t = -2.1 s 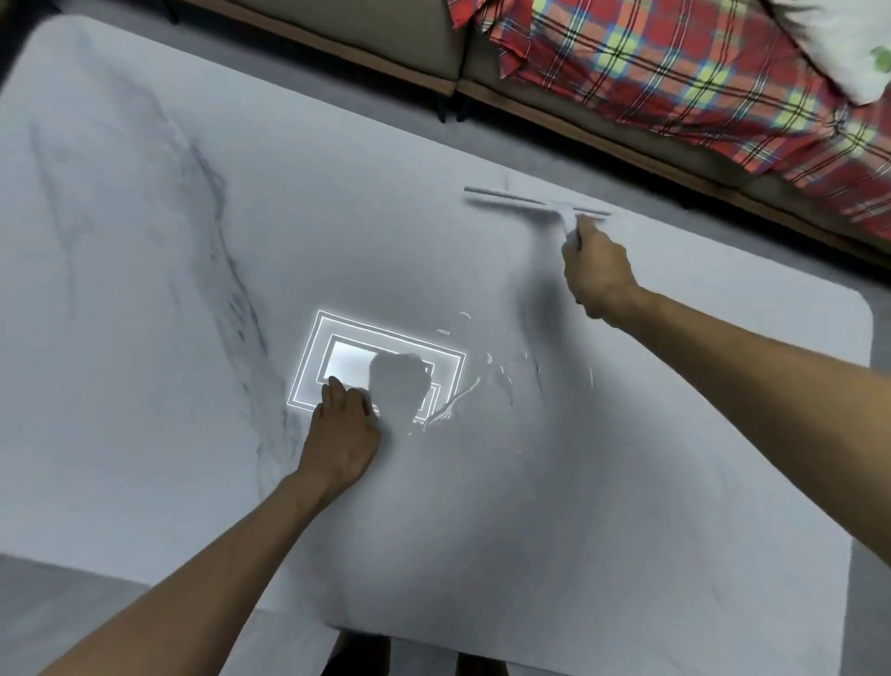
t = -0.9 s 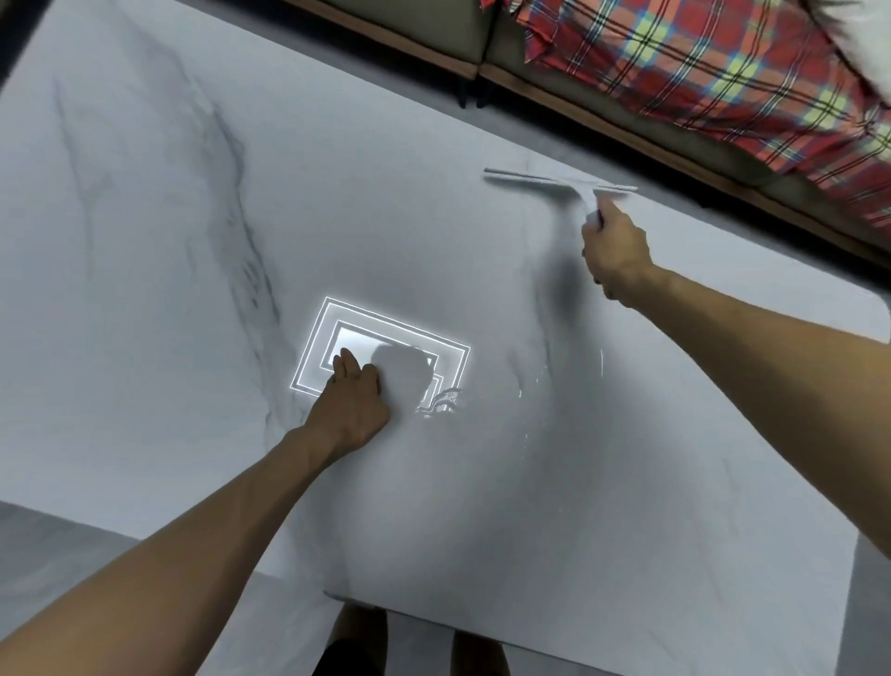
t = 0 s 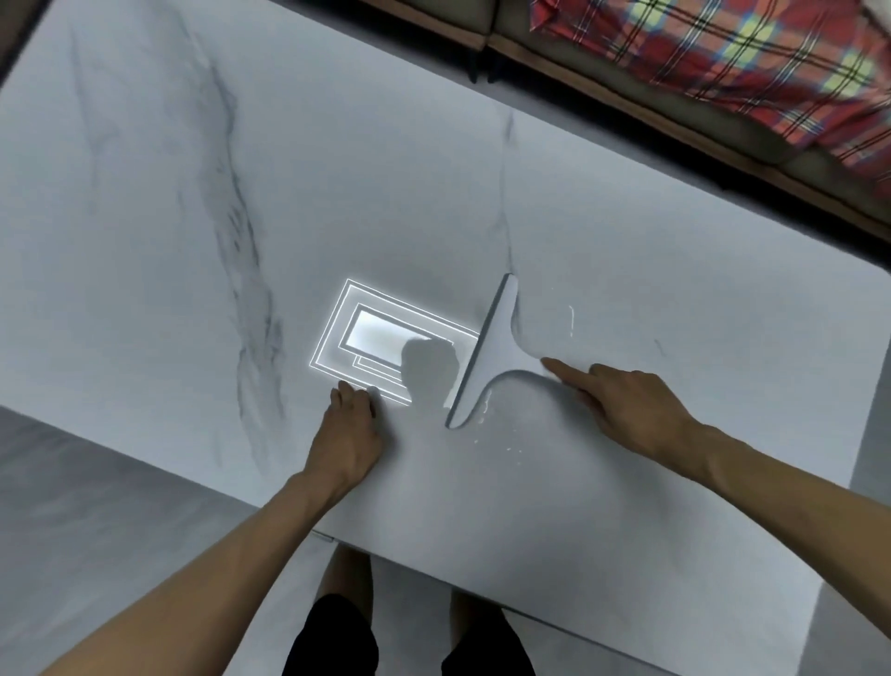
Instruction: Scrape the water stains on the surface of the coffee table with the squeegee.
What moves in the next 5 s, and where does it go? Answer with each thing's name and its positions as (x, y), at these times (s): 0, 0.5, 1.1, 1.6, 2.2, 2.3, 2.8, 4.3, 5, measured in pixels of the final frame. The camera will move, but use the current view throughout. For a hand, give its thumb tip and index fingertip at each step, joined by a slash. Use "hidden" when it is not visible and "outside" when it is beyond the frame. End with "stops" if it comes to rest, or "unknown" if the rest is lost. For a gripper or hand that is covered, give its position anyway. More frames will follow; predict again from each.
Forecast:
white squeegee: (504, 355) (522, 368) (392, 530) (494, 481) (434, 577) (391, 582) (539, 573) (624, 552) (720, 425)
left hand: (362, 433)/(365, 413) (394, 427)/(383, 402) (349, 438)/(347, 418) (379, 486)/(385, 469) (341, 504)/(339, 488) (331, 528)/(330, 508) (415, 569)/(414, 545) (475, 539)/(482, 523) (515, 481)/(507, 476)
right hand: (591, 392)/(557, 356) (596, 393)/(566, 361) (453, 513)/(411, 508) (577, 489)/(540, 472) (495, 589)/(464, 561) (455, 585)/(425, 561) (624, 597)/(589, 562) (705, 570)/(671, 545) (788, 469)/(774, 426)

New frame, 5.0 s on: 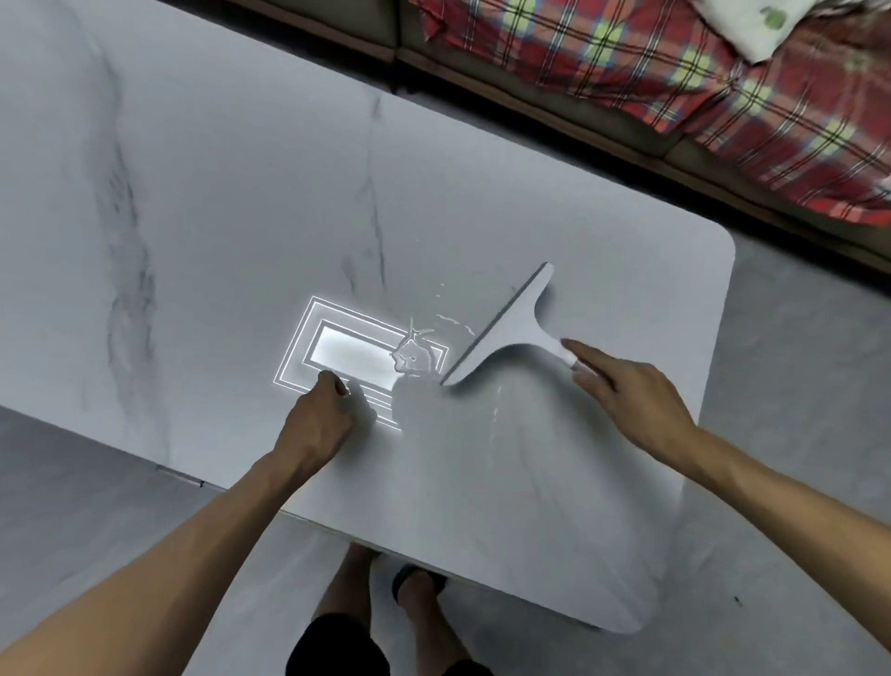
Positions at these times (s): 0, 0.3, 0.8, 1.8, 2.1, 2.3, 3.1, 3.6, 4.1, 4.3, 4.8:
white squeegee: (519, 329) (495, 153) (460, 156) (534, 233) (530, 187) (510, 134) (557, 326) (541, 162) (392, 282) (442, 341) (544, 369)
left hand: (347, 396)/(342, 394) (352, 336)/(353, 329) (357, 312)/(353, 296) (360, 312)/(360, 299) (357, 314)/(358, 302) (360, 320)/(360, 307) (363, 380)/(358, 361) (365, 408)/(362, 392) (354, 403)/(356, 395) (353, 445)/(360, 430) (363, 444)/(359, 424)
right hand: (573, 361)/(564, 326) (509, 193)/(500, 170) (501, 201)/(495, 176) (555, 288)/(560, 259) (543, 218)/(540, 221) (506, 172)/(512, 161) (619, 369)/(597, 331) (529, 189)/(540, 173) (450, 317)/(425, 284) (527, 372)/(486, 338) (615, 403)/(587, 367)

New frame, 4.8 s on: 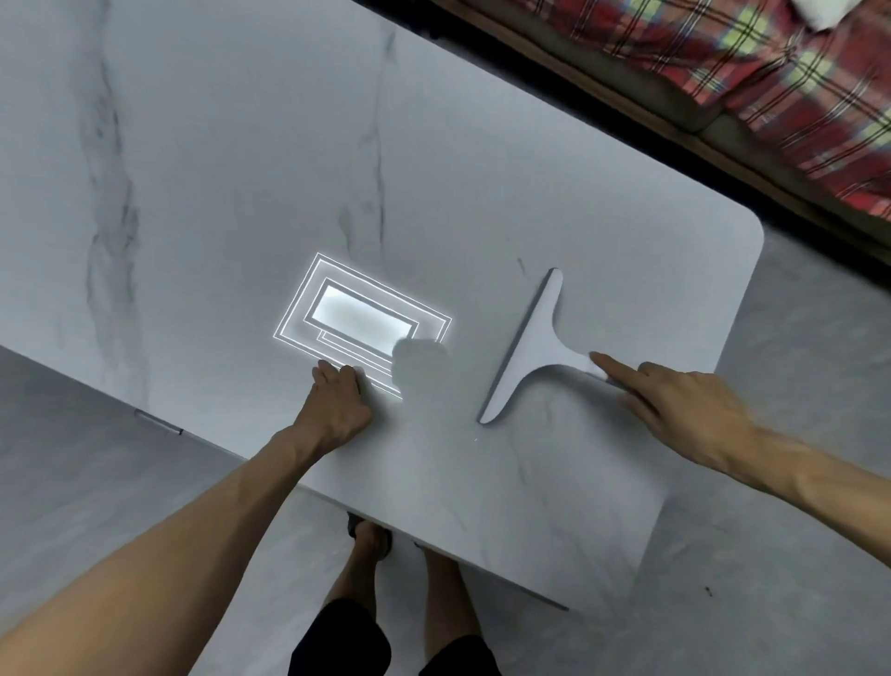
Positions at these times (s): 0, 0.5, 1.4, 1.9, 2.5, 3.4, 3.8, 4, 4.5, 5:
white squeegee: (542, 350) (343, 479) (562, 485) (470, 562) (646, 541) (556, 491) (645, 431) (669, 296) (616, 147) (678, 259)
left hand: (345, 409)/(343, 388) (286, 434)/(290, 426) (403, 511)/(401, 476) (413, 504)/(400, 463) (415, 517)/(402, 484) (413, 494)/(419, 474) (469, 421)/(460, 438) (474, 369)/(464, 383) (480, 355)/(467, 331) (485, 352)/(469, 322)
right hand: (613, 392)/(588, 352) (421, 478)/(387, 454) (641, 506)/(612, 473) (540, 559)/(506, 540) (720, 555)/(684, 522) (635, 495)/(604, 472) (731, 456)/(706, 422) (715, 332)/(697, 316) (638, 195)/(635, 164) (719, 272)/(714, 256)

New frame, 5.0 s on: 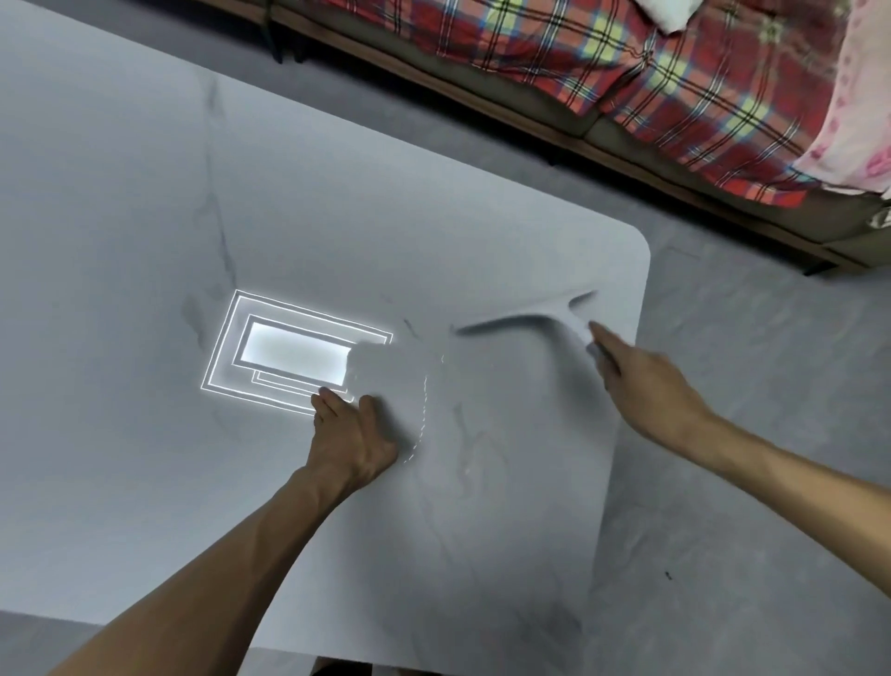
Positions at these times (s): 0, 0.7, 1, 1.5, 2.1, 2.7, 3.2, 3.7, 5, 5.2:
white squeegee: (558, 308) (564, 365) (645, 262) (550, 364) (462, 321) (611, 375) (494, 223) (442, 449) (353, 674) (415, 637)
left hand: (378, 435)/(359, 398) (370, 438)/(359, 403) (371, 439)/(359, 404) (368, 446)/(361, 415) (357, 457)/(348, 424) (341, 540)/(331, 497) (314, 524)/(313, 487) (312, 552)/(316, 523) (313, 633)/(308, 630) (354, 634)/(359, 618)
right hand: (598, 323)/(593, 299) (584, 400)/(580, 383) (638, 310)/(620, 298) (543, 402)/(554, 375) (494, 386)/(494, 343) (649, 446)/(646, 405) (483, 276)/(503, 237) (519, 499)/(493, 459) (440, 647)/(402, 631) (506, 635)/(474, 607)

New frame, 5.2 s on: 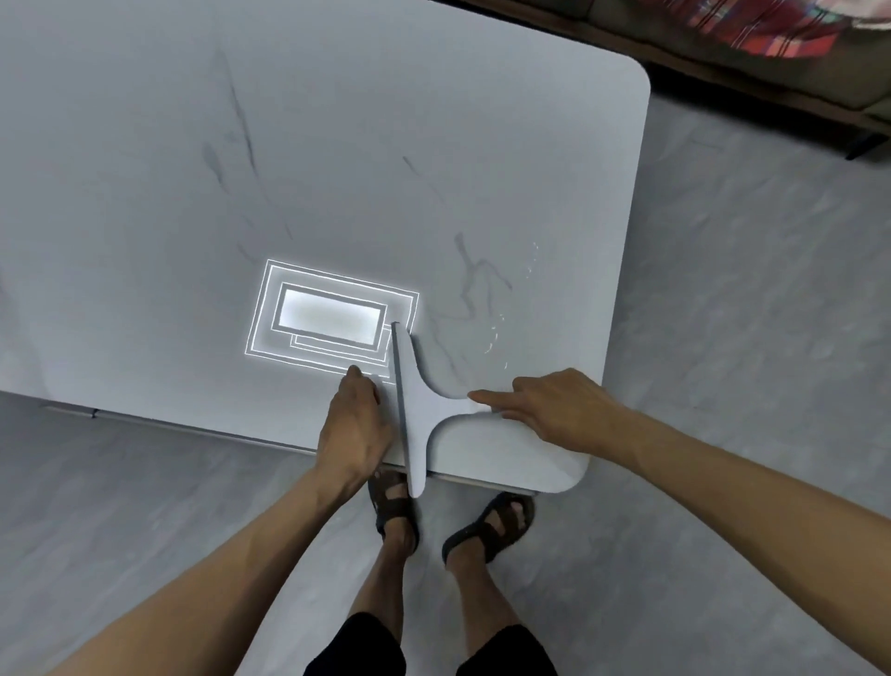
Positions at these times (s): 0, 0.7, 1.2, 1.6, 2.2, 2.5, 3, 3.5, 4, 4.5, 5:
white squeegee: (425, 408) (599, 406) (646, 399) (696, 385) (633, 438) (476, 482) (426, 392) (603, 322) (685, 329) (689, 105) (674, 175)
left hand: (370, 409)/(374, 399) (513, 478)/(502, 452) (543, 458)/(511, 423) (523, 462)/(501, 432) (490, 468)/(482, 453) (406, 469)/(398, 463) (389, 396)/(382, 397) (479, 378)/(483, 369) (520, 356)/(510, 364) (469, 349)/(474, 339) (500, 342)/(479, 322)
right hand: (509, 404)/(478, 384) (671, 408)/(640, 389) (724, 391)/(689, 375) (762, 381)/(726, 366) (691, 422)/(652, 409) (525, 438)/(490, 439) (489, 356)/(460, 354) (675, 334)/(649, 315) (766, 353)/(742, 328) (701, 121)/(675, 131) unknown

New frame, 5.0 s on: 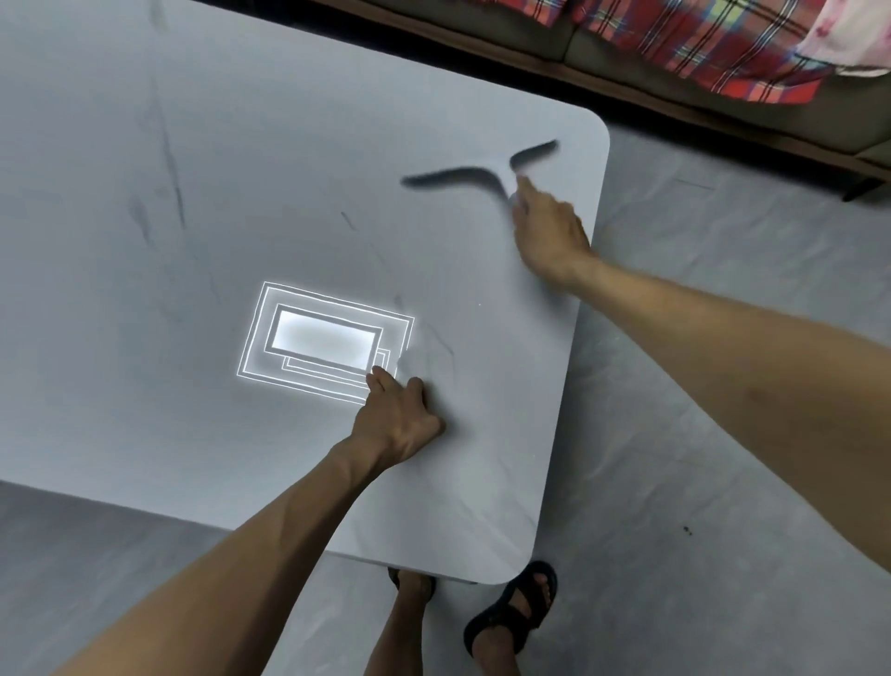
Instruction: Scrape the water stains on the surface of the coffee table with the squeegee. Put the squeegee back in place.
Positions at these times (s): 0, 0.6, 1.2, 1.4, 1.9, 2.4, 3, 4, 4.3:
white squeegee: (615, 244) (601, 324) (622, 192) (577, 243) (646, 397) (638, 416) (436, 611) (678, 450) (755, 433)

